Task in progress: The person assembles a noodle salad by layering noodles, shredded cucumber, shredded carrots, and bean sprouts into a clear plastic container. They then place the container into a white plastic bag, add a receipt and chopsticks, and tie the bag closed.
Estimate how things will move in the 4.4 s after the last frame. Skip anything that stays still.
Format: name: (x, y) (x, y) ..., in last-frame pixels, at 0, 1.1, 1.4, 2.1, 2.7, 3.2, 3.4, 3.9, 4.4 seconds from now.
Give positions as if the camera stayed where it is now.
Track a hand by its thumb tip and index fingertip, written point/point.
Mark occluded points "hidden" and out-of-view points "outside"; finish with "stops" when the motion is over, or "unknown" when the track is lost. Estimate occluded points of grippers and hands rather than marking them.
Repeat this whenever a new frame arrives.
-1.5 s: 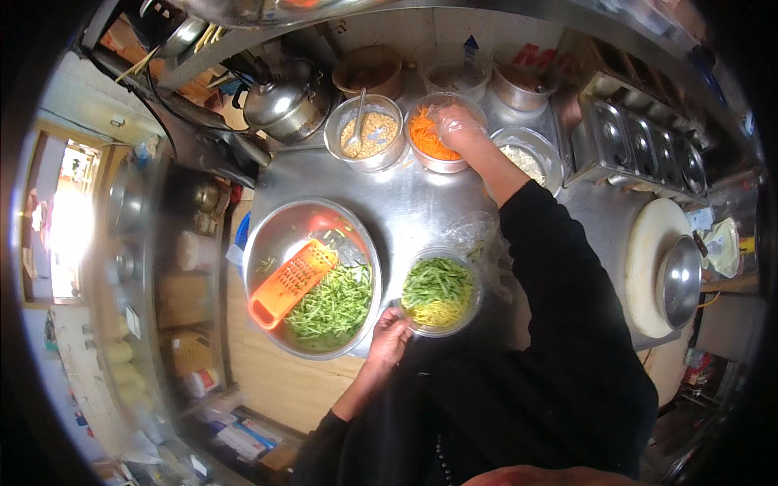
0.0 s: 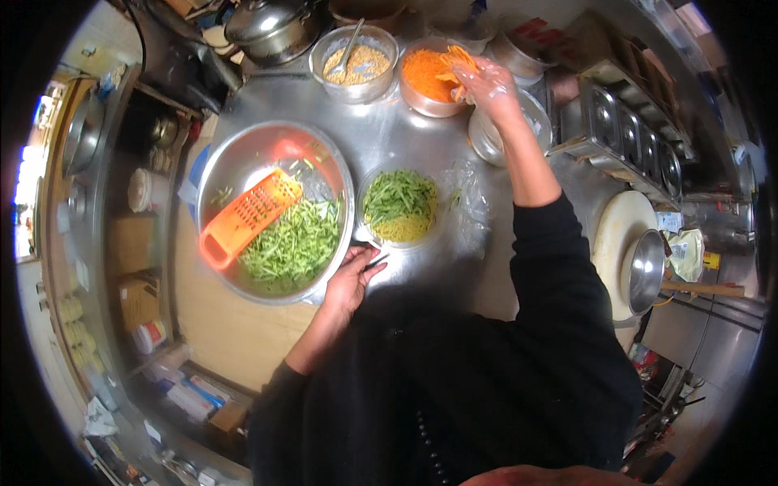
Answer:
handful of shredded carrots: (458, 66) (412, 233) stops
handful of bean sprouts: hidden hidden (489, 129) (494, 146) (418, 213) stops
left hand: (367, 252)/(368, 252) (401, 246)/(400, 238) (398, 255)/(396, 248) (392, 255)/(390, 250) (409, 244)/(410, 233) (417, 227)/(429, 213) (425, 227)/(432, 216) (402, 234)/(401, 226) (396, 240)/(397, 232)
right hand: (454, 68)/(457, 65) (501, 126)/(507, 118) (486, 134)/(488, 125) (502, 163)/(501, 142) (443, 210)/(431, 198) (504, 138)/(503, 126) (503, 129)/(508, 124) (525, 113)/(528, 111) (433, 202)/(435, 189)

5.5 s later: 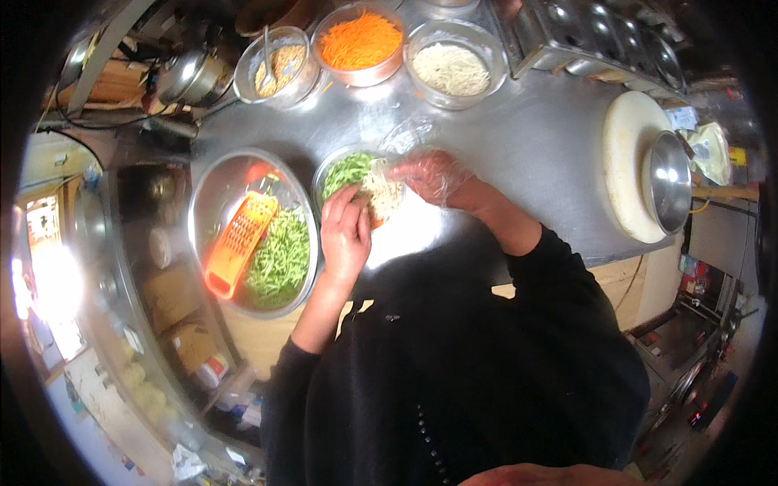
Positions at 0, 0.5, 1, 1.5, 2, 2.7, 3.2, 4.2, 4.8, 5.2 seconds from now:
metal spoon: (267, 64) (267, 64) (267, 64) (267, 64) (267, 64) (267, 64) (267, 64) (283, 70) (291, 62) (297, 60)
left hand: (363, 209)/(365, 200) (371, 228)/(373, 217) (359, 230)/(360, 223) (372, 230)/(370, 215) (387, 204)/(379, 193) (391, 191)/(391, 175) (306, 239)/(292, 229) (342, 306)/(328, 301) (346, 296)/(335, 290) (346, 293)/(335, 286)
right hand: (412, 170)/(398, 161) (447, 64)/(451, 61) (428, 99)/(426, 97) (398, 172)/(396, 171) (410, 158)/(409, 152) (433, 111)/(433, 103) (438, 79)/(434, 66) (278, 41)/(286, 37) (302, 39)/(305, 39) (335, 33)/(328, 31)

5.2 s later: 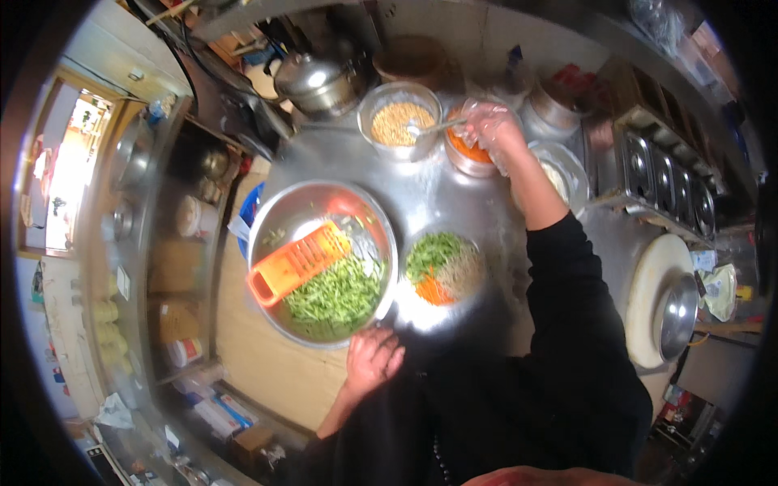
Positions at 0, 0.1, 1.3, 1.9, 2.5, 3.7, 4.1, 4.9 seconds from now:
clear plastic container of noodle salad: (442, 267) (442, 267) (442, 267) (442, 267) (442, 267) (266, 296) (180, 299) (167, 253)
handful of shredded carrots: (433, 290) (433, 290) (433, 290) (433, 290) (433, 290) (270, 317) (187, 316) (172, 263)
handful of bean sprouts: (461, 271) (461, 271) (461, 271) (461, 271) (461, 271) (280, 301) (187, 292) (169, 247)
metal spoon: (433, 128) (442, 137) (394, 128) (394, 128) (394, 128) hidden hidden hidden
clear plastic glove: hidden hidden hidden (414, 311) (243, 325) (147, 342) (153, 346) (127, 307)
left hand: (400, 349)/(395, 340) (401, 350)/(396, 341) (417, 291)/(417, 296) (365, 312)/(367, 307) (201, 353)/(202, 351) (139, 362)/(141, 358) (138, 349)/(139, 347) (116, 306)/(117, 308)
right hand: (469, 118)/(466, 115) (481, 124)/(477, 127) (440, 138)/(443, 125) (417, 320)/(388, 307) (466, 291)/(465, 299) (316, 326)/(309, 305) (205, 307)/(206, 295) (184, 252)/(185, 247)

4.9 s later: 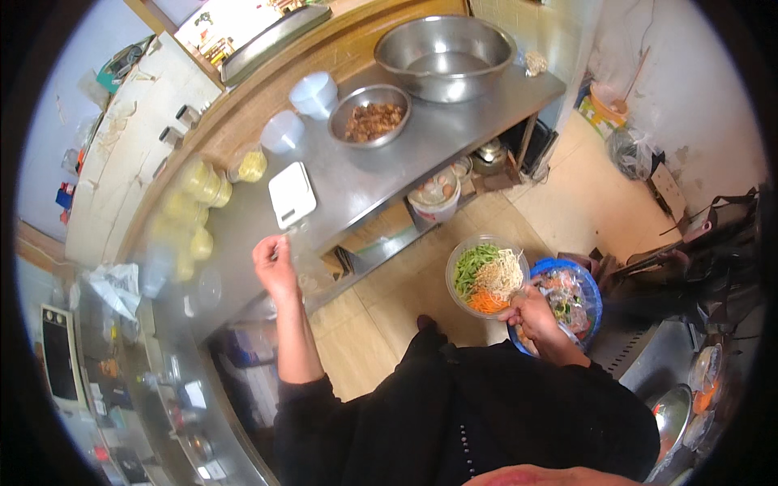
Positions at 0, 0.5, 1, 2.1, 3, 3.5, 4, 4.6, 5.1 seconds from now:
clear plastic container of noodle salad: (487, 277) (473, 208) (489, 147) (339, 155) (203, 393) (184, 421) stops
handful of shredded carrots: (487, 301) (468, 227) (486, 161) (349, 163) (205, 395) (181, 419) stops
handful of bean sprouts: (501, 275) (486, 205) (500, 146) (343, 141) (199, 384) (179, 414) stops
clear plastic glove: (306, 261) (356, 67) (451, 47) hidden hidden hidden hidden hidden hidden
clear round plastic lid: (209, 288) (209, 288) (209, 288) (209, 288) (209, 288) hidden hidden (211, 281) (192, 329)
crumpled white tissue: hidden (188, 297) (188, 297) (188, 297) (188, 297) (188, 297) (187, 381) (186, 397) (203, 406)
left hand: (281, 239)/(280, 241) (331, 34)/(330, 37) (404, 34)/(404, 33) (224, 224)/(246, 199) (216, 471)/(214, 459) (175, 424)/(183, 418) (193, 381)/(199, 379) (199, 398)/(202, 400) (200, 400)/(202, 401)
right hand: (512, 300)/(507, 287) (493, 229)/(490, 223) (505, 168)/(503, 164) (381, 147)/(368, 150) (217, 389)/(216, 392) (207, 342)/(207, 335) (194, 376)/(190, 379) (235, 290)/(231, 282) (203, 308)/(201, 309)

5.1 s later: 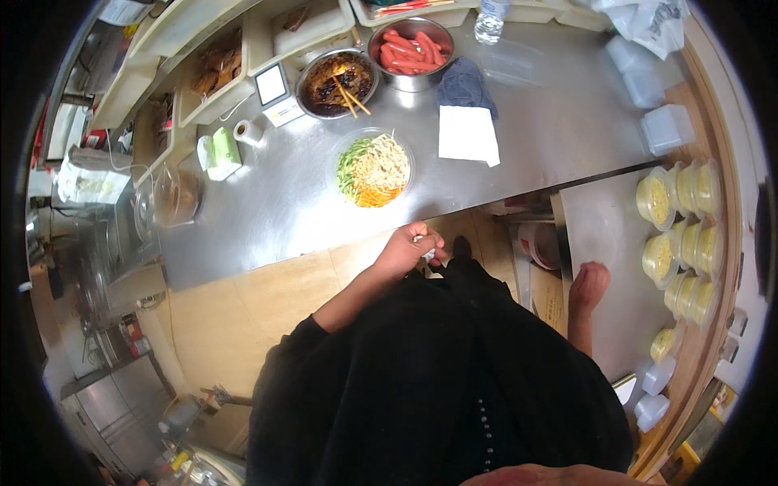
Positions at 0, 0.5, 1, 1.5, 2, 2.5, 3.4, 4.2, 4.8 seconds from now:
clear plastic container of noodle salad: (373, 170) (373, 170) (373, 170) (373, 170) (331, 191) (292, 175) (275, 174) stops
clear round plastic lid: (562, 218) (489, 154) (490, 159) (383, 163) (338, 185) (298, 172) (287, 169) (248, 165) (248, 165)
crumpled white tissue: (425, 249) hidden hidden hidden (299, 201) hidden hidden (253, 146) (267, 166)
left hand: (437, 235)/(435, 240) (385, 179)/(392, 168) (388, 157)/(387, 151) (344, 177)/(335, 182) (308, 190)/(306, 198) (266, 180)/(273, 190) (314, 201)/(281, 176) (231, 155)/(245, 134) (260, 145)/(263, 145)
right hand: (586, 267)/(586, 265) (517, 152)/(509, 149) (515, 158)/(507, 157) (435, 142)/(433, 138) (377, 156)/(382, 153) (324, 140)/(322, 134) (291, 170)/(281, 137) (253, 154)/(251, 142) (257, 144)/(250, 155)

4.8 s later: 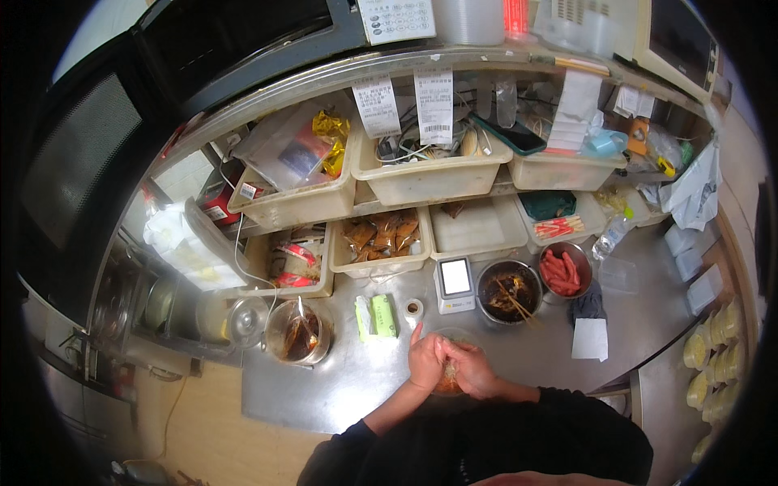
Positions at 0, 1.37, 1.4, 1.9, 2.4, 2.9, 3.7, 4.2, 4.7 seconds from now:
crumpled white tissue: (447, 361) (527, 348) (526, 348) stops
white plastic bag with yellow print: hidden (178, 237) (177, 238) (170, 245) (372, 330) (401, 367) (392, 374) (404, 358) (413, 385)
left hand: (443, 341)/(442, 341) (192, 247)/(193, 252) (192, 247)/(192, 252) (199, 272)/(198, 272) (409, 389)/(412, 382) (423, 404)/(413, 394) (344, 390)/(328, 383) (373, 379)/(375, 376) (372, 389)/(364, 378)
right hand: (449, 342)/(438, 349) (531, 350)/(533, 342) (531, 350)/(532, 342) (522, 341)/(521, 336) (421, 326)/(415, 328) (431, 364)/(430, 362) (442, 359)/(443, 349) (441, 354)/(439, 341) (436, 339)/(430, 336)

